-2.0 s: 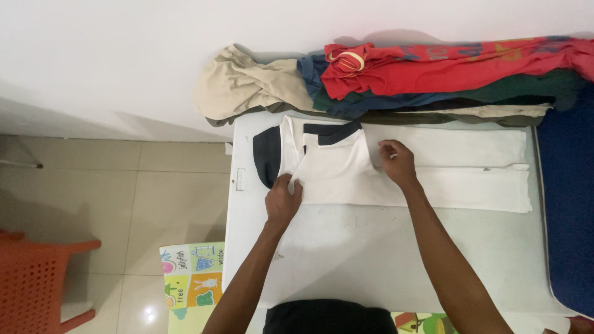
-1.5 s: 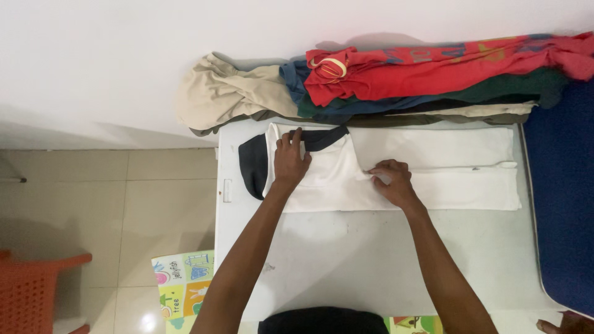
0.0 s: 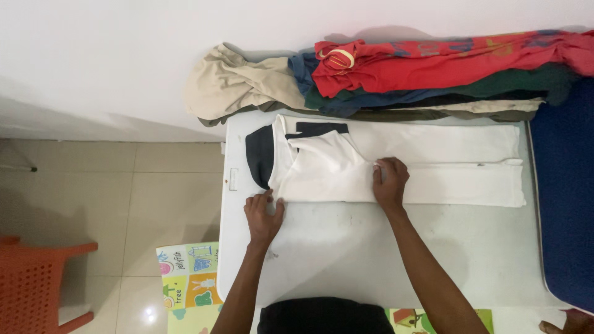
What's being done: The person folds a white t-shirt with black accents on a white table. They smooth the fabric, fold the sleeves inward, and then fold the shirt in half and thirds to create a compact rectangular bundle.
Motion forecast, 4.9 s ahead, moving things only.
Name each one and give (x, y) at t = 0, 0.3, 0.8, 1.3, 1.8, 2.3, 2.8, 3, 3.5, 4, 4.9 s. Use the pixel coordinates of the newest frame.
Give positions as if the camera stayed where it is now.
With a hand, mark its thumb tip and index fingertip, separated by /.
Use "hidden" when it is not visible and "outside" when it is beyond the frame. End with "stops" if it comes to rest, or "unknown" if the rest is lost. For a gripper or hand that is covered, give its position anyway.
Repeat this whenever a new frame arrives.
left hand: (280, 201)/(272, 191) (276, 201)/(272, 195) (284, 196)/(277, 187) (298, 173)/(291, 171) (282, 205)/(277, 191) (297, 207)/(297, 192) (340, 193)/(338, 172) (323, 190)/(322, 170) (300, 186)/(294, 166) (310, 212)/(314, 202) (322, 199)/(319, 179)
right hand: (376, 169)/(378, 163) (369, 186)/(377, 173) (370, 188)/(379, 175) (361, 165)/(363, 161) (361, 163)/(364, 161) (358, 164)/(364, 157) (357, 167)/(364, 155) (357, 166)/(365, 155) (356, 167)/(363, 156) (357, 168)/(364, 157) (395, 183)/(409, 167)

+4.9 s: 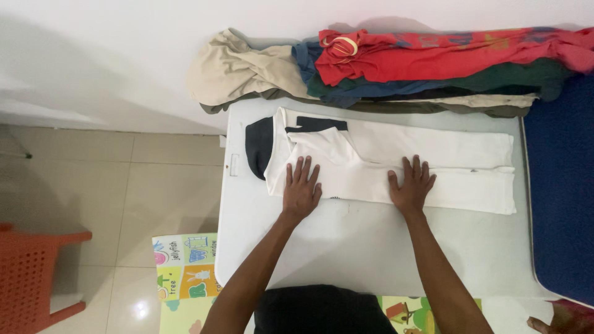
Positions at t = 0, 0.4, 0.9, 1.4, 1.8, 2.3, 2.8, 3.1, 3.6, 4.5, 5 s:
white t-shirt with black collar and cuffs: (378, 161) (377, 173) (383, 179) (380, 175) (379, 174) (377, 176) (380, 180) (378, 179) (378, 182) (379, 182) (375, 180)
left hand: (319, 185)/(317, 166) (314, 193)/(311, 181) (309, 158)/(294, 143) (313, 143)/(305, 131) (313, 144)/(309, 126) (330, 205)/(335, 191) (343, 209)/(347, 192) (301, 192)/(305, 173) (293, 183)/(286, 165) (316, 169)/(316, 161) (294, 135)/(311, 152)
right hand: (391, 174)/(405, 160) (390, 184)/(402, 170) (332, 155)/(341, 143) (343, 143)/(347, 139) (353, 144)/(356, 141) (352, 172)/(360, 156) (365, 191)/(379, 175) (363, 191)/(377, 174) (362, 191)/(377, 174) (356, 148)/(364, 134) (350, 179)/(342, 174)

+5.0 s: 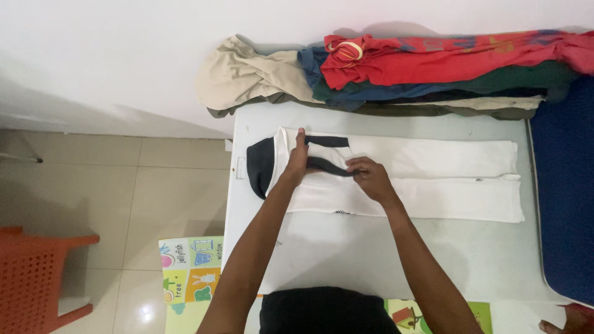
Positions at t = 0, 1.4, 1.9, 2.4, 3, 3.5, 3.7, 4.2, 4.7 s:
left hand: (301, 133)/(317, 150) (309, 176)/(301, 158) (312, 181)/(311, 171) (329, 189)/(331, 175) (312, 162)/(310, 158) (340, 179)/(344, 165) (347, 187)/(353, 169) (319, 171)/(310, 150) (320, 172)/(310, 150)
right hand: (357, 177)/(349, 171) (354, 185)/(357, 181) (350, 186)/(353, 189) (354, 181)/(367, 171) (361, 170)/(360, 169) (364, 169)/(364, 169) (361, 167)/(362, 166) (346, 173)/(347, 165) (346, 188)/(351, 170)

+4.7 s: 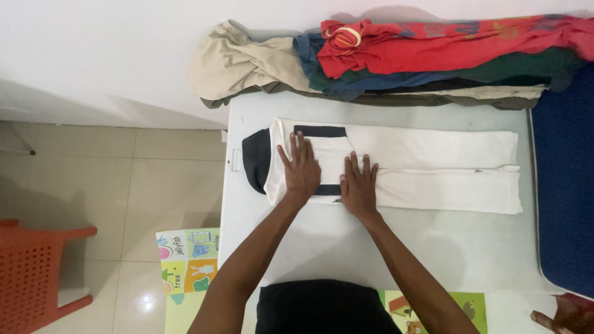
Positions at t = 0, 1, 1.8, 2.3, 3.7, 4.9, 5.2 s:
left hand: (316, 163)/(305, 140) (332, 182)/(326, 159) (366, 191)/(369, 169) (367, 187)/(368, 164) (368, 184)/(372, 169) (291, 178)/(295, 169) (273, 144)/(266, 128)
right hand: (342, 178)/(348, 160) (378, 185)/(379, 172) (380, 176)/(382, 167) (429, 177)/(455, 164) (457, 174)/(489, 168) (292, 154)/(296, 144) (295, 150)/(297, 148)

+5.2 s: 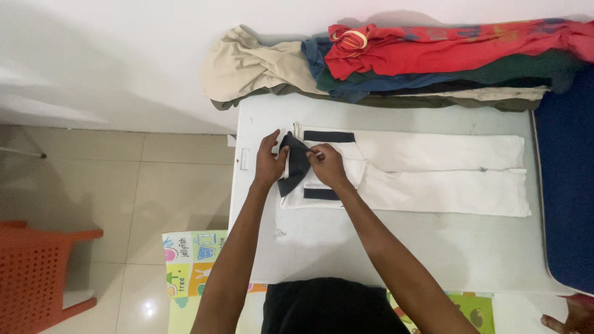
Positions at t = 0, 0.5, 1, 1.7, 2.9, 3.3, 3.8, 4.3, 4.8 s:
left hand: (286, 147)/(280, 131) (289, 131)/(291, 132) (285, 131)/(288, 131) (291, 178)/(287, 174) (299, 177)/(294, 175) (275, 171)/(268, 178) (267, 142)/(264, 149) (270, 140)/(269, 148) (275, 139)/(274, 148)
right hand: (308, 154)/(309, 152) (307, 147)/(308, 142) (311, 144)/(309, 137) (303, 153)/(300, 150) (296, 146)/(300, 143) (350, 163)/(352, 155) (349, 179)/(360, 163) (313, 171)/(319, 154) (313, 172)/(319, 154)

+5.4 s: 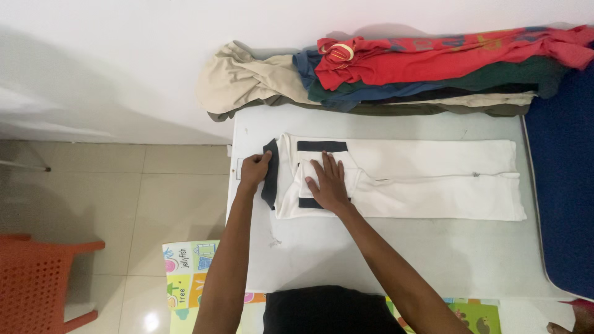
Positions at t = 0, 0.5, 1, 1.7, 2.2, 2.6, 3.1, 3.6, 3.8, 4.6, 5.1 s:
left hand: (269, 154)/(268, 161) (272, 205)/(273, 191) (271, 194)/(267, 191) (290, 183)/(274, 162) (294, 170)/(277, 149) (309, 170)/(288, 149) (313, 162)/(294, 141) (308, 186)/(302, 168) (308, 186)/(302, 167) (381, 191)/(383, 183) (395, 194)/(398, 179)
right hand: (308, 179)/(314, 161) (304, 192)/(306, 172) (307, 199)/(310, 178) (308, 199)/(315, 175) (309, 200)/(316, 175) (308, 201)/(316, 176) (309, 201)/(317, 174) (317, 204)/(318, 182) (351, 201)/(352, 190) (437, 210)/(449, 196) (442, 207)/(452, 194)

